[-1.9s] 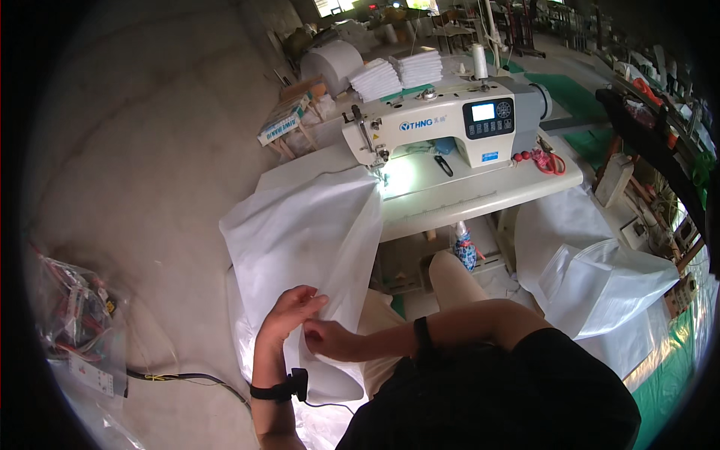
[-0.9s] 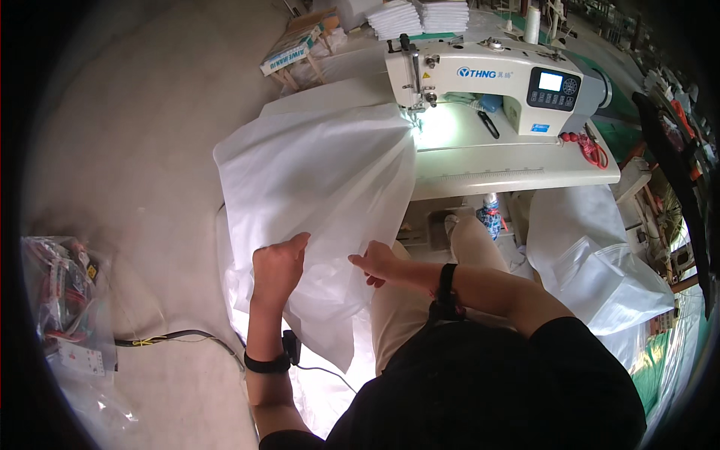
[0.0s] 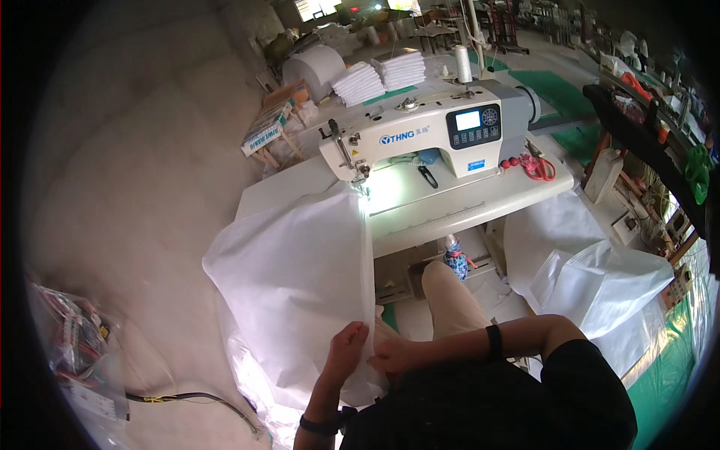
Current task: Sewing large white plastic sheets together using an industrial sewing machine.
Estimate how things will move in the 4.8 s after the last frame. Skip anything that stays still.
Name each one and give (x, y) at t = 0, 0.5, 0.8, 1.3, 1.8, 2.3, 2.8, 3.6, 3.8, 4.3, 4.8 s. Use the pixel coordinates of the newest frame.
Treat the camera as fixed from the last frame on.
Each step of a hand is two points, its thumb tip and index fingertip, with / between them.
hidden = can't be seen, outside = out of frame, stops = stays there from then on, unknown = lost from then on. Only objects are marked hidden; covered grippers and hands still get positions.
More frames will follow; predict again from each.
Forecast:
large white plastic sheet: (302, 281) (302, 270) (301, 267) (303, 271) (298, 269) (301, 264) (298, 267) (297, 262) (299, 262) (297, 269) (295, 268)
left hand: (366, 330)/(366, 328) (366, 338)/(361, 343) (378, 346)/(370, 353) (402, 348)/(398, 346) (356, 223)/(348, 209) (361, 218)/(356, 220) (367, 232)/(363, 237) (379, 238)/(381, 248) (371, 234)/(373, 237) (367, 218)/(368, 213) (327, 241)/(316, 230)
right hand: (367, 361)/(380, 367) (361, 291)/(360, 288) (364, 317)/(363, 313) (376, 227)/(380, 223) (376, 255)/(386, 252) (380, 249)/(386, 250) (380, 261)/(382, 251) (372, 211)/(380, 211) (375, 216)/(378, 212) (377, 224)/(378, 218) (374, 224)/(373, 223)

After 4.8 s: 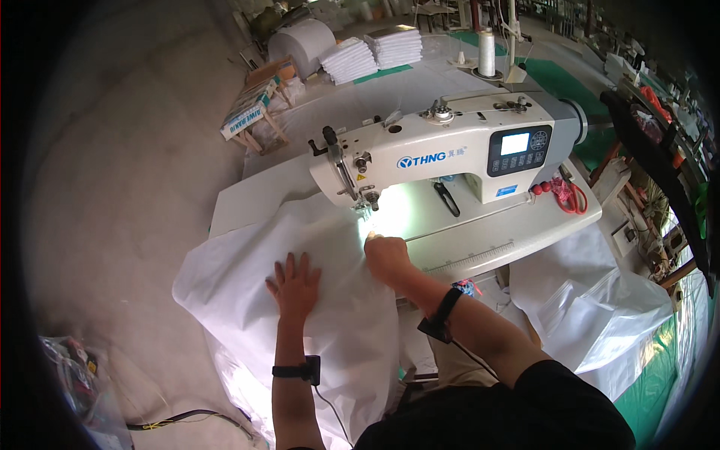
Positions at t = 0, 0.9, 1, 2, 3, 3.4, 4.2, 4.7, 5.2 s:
large white plastic sheet: (283, 306) (293, 288) (293, 287) (295, 301) (284, 295) (285, 305) (280, 297) (282, 283) (299, 272)
left hand: (319, 272)/(306, 255) (300, 278)/(284, 262) (297, 275)/(281, 259) (349, 364)/(350, 356) (380, 371)/(373, 374) (400, 368)/(391, 376) (393, 345)/(387, 346) (347, 317)/(344, 318) (289, 272)/(276, 258)
right hand: (377, 253)/(376, 250) (356, 361)/(349, 354) (351, 367)/(344, 361) (390, 357)/(389, 365) (356, 355)/(354, 355) (383, 250)/(388, 245) (381, 292)/(384, 265) (382, 283)/(384, 258) (375, 246)/(376, 238)

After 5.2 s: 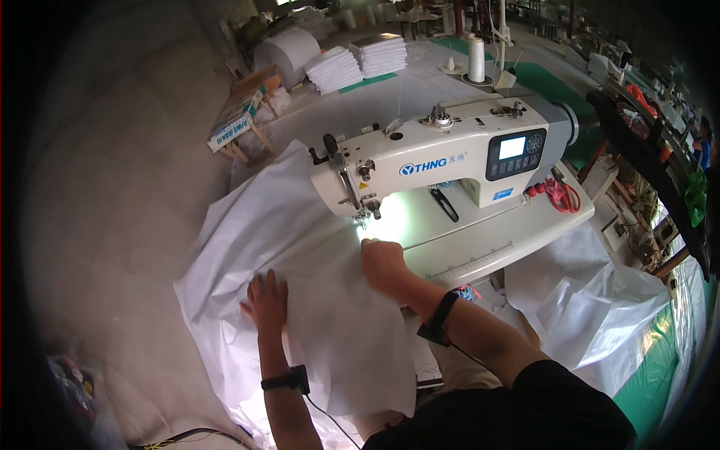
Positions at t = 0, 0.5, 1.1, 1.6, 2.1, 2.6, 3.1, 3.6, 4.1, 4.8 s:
large white plastic sheet: (295, 287) (273, 288) (283, 248) (285, 281) (278, 292) (286, 293) (275, 309) (267, 305) (265, 308) (269, 303)
left hand: (285, 287)/(270, 273) (301, 291)/(287, 281) (273, 283)/(260, 262) (256, 293)/(250, 281) (264, 318)/(249, 304) (335, 351)/(314, 334) (292, 363)/(279, 347) (294, 372)/(286, 357) (309, 378)/(306, 374) (279, 382)/(285, 381)
right hand: (371, 257)/(371, 249) (392, 330)/(386, 338) (330, 347)/(324, 346) (357, 385)/(349, 389) (360, 421)/(341, 416) (394, 341)/(393, 345) (334, 391)/(336, 392) (298, 403)/(300, 408) (300, 404)/(301, 406) (286, 400)/(276, 387)

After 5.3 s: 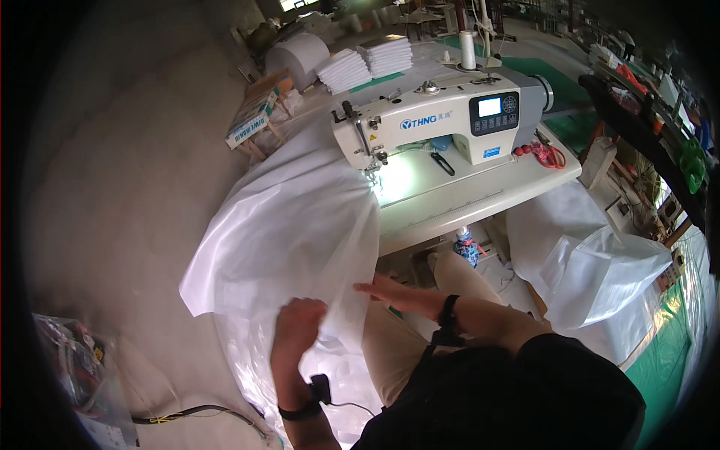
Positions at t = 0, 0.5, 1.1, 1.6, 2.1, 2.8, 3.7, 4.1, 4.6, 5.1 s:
large white plastic sheet: (295, 236) (291, 232) (293, 227) (300, 227) (300, 240) (308, 255) (311, 252) (304, 244) stops
left hand: (317, 311)/(318, 310) (294, 284)/(297, 279) (280, 262)/(281, 256) (278, 253)/(280, 245) (272, 261)/(275, 258) (387, 320)/(388, 320) (425, 322)/(418, 323) (414, 316)/(408, 319) (404, 287)/(402, 288) (381, 277)/(369, 265)
right hand: (358, 288)/(357, 285) (364, 363)/(347, 355) (326, 325)/(325, 337) (367, 341)/(356, 326) (358, 319)/(345, 327) (396, 342)/(394, 339) (383, 213)/(385, 210) (390, 241)/(388, 217) (394, 252)/(393, 226) (397, 255)/(397, 228)

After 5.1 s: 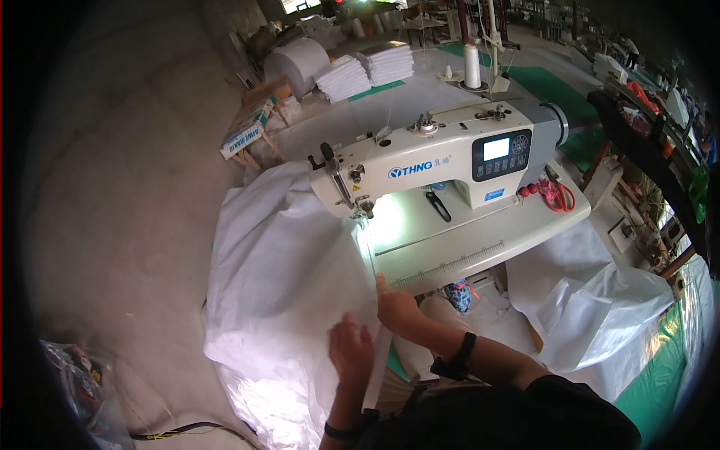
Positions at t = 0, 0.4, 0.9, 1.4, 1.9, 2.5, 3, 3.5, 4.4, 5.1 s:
large white plastic sheet: (290, 287) (294, 286) (288, 280) (291, 279) (292, 278) (280, 301) (276, 320) (287, 317) (292, 296) (293, 308)
left hand: (367, 330)/(354, 317) (305, 301)/(286, 285) (300, 280)/(280, 264) (280, 283)/(274, 270) (238, 291)/(238, 282) (152, 329)/(153, 315) (391, 417)/(386, 414) (288, 296)/(274, 285) (275, 272)/(266, 256) (299, 300)/(284, 286)
right hand: (385, 305)/(387, 276) (379, 281)/(377, 256) (374, 259)/(372, 252) (374, 253)/(374, 249) (373, 250)/(372, 243) (373, 250)/(371, 242) (368, 317)/(374, 323) (356, 411)/(358, 409) (369, 400)/(361, 391) (363, 404)/(358, 405)

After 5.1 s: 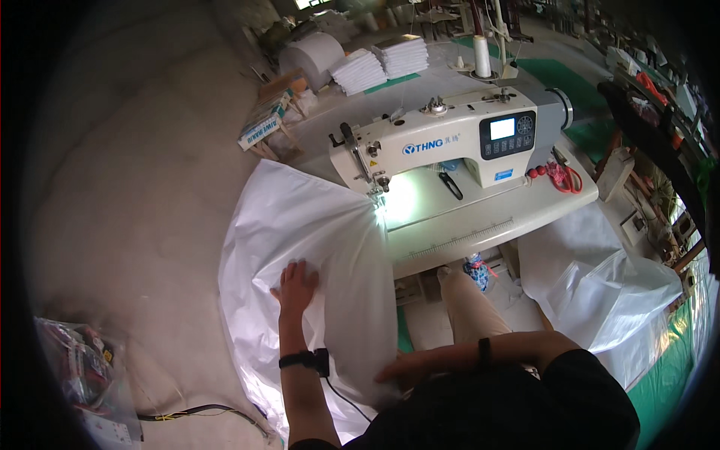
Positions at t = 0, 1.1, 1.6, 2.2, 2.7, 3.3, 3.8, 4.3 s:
large white plastic sheet: (309, 281) (323, 276) (321, 278) (319, 276) (316, 268) (317, 275) (319, 274) (323, 271)
left hand: (316, 275)/(302, 262) (347, 304)/(343, 307) (306, 332)/(310, 337) (338, 285)/(331, 276) (327, 256)/(326, 251) (377, 305)/(364, 307) (394, 327)/(387, 324) (342, 302)/(345, 312)
right hand: (374, 375)/(369, 379) (400, 336)/(398, 342) (392, 302)/(396, 301) (397, 384)/(401, 383) (384, 337)/(378, 337) (404, 313)/(396, 318) (402, 316)/(397, 323) (381, 267)/(376, 275)

